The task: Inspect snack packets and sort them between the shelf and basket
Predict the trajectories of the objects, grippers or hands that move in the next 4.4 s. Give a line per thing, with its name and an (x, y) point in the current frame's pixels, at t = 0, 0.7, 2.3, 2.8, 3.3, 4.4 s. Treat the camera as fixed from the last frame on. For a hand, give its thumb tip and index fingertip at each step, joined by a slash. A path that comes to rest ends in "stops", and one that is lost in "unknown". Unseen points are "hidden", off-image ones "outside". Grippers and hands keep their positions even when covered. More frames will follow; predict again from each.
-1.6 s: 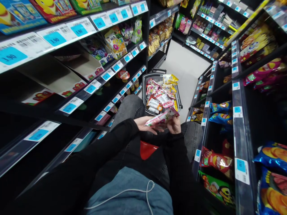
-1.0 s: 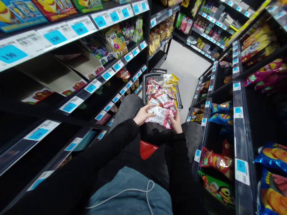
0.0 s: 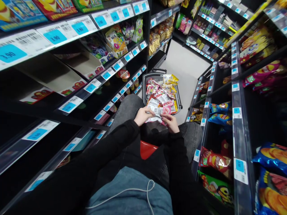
pink and white candy packet: (158, 114) (159, 112) (164, 102) stops
left hand: (154, 115)/(155, 115) (156, 112)/(153, 106) (97, 81)/(98, 78) unknown
right hand: (162, 118)/(160, 115) (164, 115)/(169, 108) (159, 105)/(160, 106) (158, 109)/(158, 109) (157, 105)/(155, 107) (154, 110)/(153, 105)

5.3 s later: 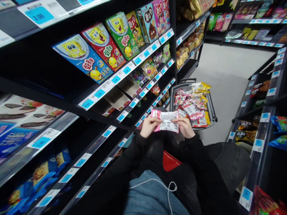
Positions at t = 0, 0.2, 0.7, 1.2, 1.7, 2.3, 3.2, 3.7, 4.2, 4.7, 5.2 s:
pink and white peach candy packet: (165, 121) (165, 121) (166, 120) (166, 121) (166, 122) (160, 116) (168, 126) (169, 128) (175, 124) (175, 123) (173, 122)
left hand: (161, 122)/(162, 121) (162, 121)/(159, 122) (160, 119)/(159, 115) (157, 115)/(160, 116) (161, 124)/(162, 122) (154, 113)/(163, 113) (164, 119)/(169, 123) (162, 117)/(170, 122) (169, 128)/(172, 129) (172, 132)/(174, 129) (165, 126)/(171, 126)
right hand: (174, 121)/(173, 122) (171, 121)/(176, 123) (169, 123)/(170, 116) (171, 125)/(171, 116) (170, 126)/(170, 117) (170, 125)/(165, 117) (175, 117)/(174, 118) (176, 117)/(176, 119) (183, 115)/(181, 116) (184, 114)/(183, 114) (184, 114)/(180, 115)

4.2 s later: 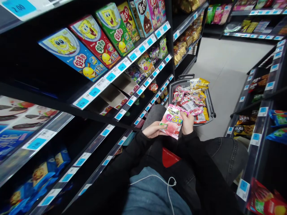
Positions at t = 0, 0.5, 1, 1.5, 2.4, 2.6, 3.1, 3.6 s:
pink and white peach candy packet: (173, 121) (173, 120) (171, 119) (170, 119) (168, 120) (166, 121) (164, 120) (163, 118)
left hand: (167, 125)/(171, 126) (170, 129)/(172, 126) (163, 123)/(169, 123) (165, 127)/(164, 116) (164, 122)/(163, 117) (163, 122)/(162, 118) (161, 122)/(160, 119) (160, 119)/(149, 107)
right hand: (181, 111)/(179, 112) (182, 111)/(181, 111) (181, 111)/(178, 111) (183, 110)/(176, 109) (173, 117)/(174, 108) (170, 122)/(169, 117) (171, 119)/(173, 120) (175, 114)/(172, 113)

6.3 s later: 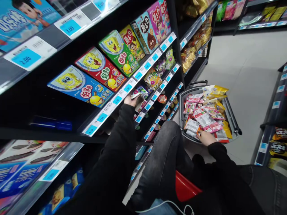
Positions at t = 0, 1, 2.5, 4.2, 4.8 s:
blue and white candy packet: hidden (192, 152) (194, 139) (196, 151) (194, 151)
right hand: (197, 135)/(198, 134) (201, 162)/(201, 148) (207, 151)/(210, 141) (207, 153)/(211, 157) (206, 152)/(211, 152)

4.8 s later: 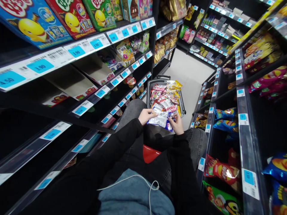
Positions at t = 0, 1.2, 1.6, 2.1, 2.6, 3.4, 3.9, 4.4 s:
left hand: (159, 115)/(155, 117) (161, 121)/(160, 115) (160, 119)/(159, 113) (159, 112)/(160, 113) (152, 105)/(155, 111) (160, 116)/(160, 110) (159, 116)/(157, 115) (157, 111)/(159, 109)
right hand: (170, 117)/(172, 118) (168, 120)/(169, 116) (171, 118)/(171, 118) (173, 116)/(173, 118) (170, 116)/(170, 119) (169, 118)/(168, 114) (168, 117)/(167, 118) (172, 116)/(173, 112)

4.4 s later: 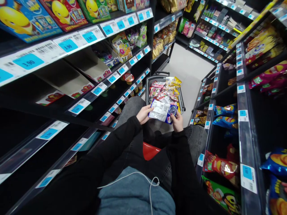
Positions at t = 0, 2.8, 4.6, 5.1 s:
blue and white candy packet: (163, 112) (164, 100) (164, 100) hidden
blue and white candy packet: hidden (109, 55) (157, 111) (162, 109)
left hand: (156, 108)/(158, 107) (101, 47)/(99, 48) (157, 114)/(156, 103) (157, 112)/(151, 96)
right hand: (171, 113)/(172, 109) (162, 106)/(161, 107) (172, 112)/(172, 109) (170, 110)/(175, 104)

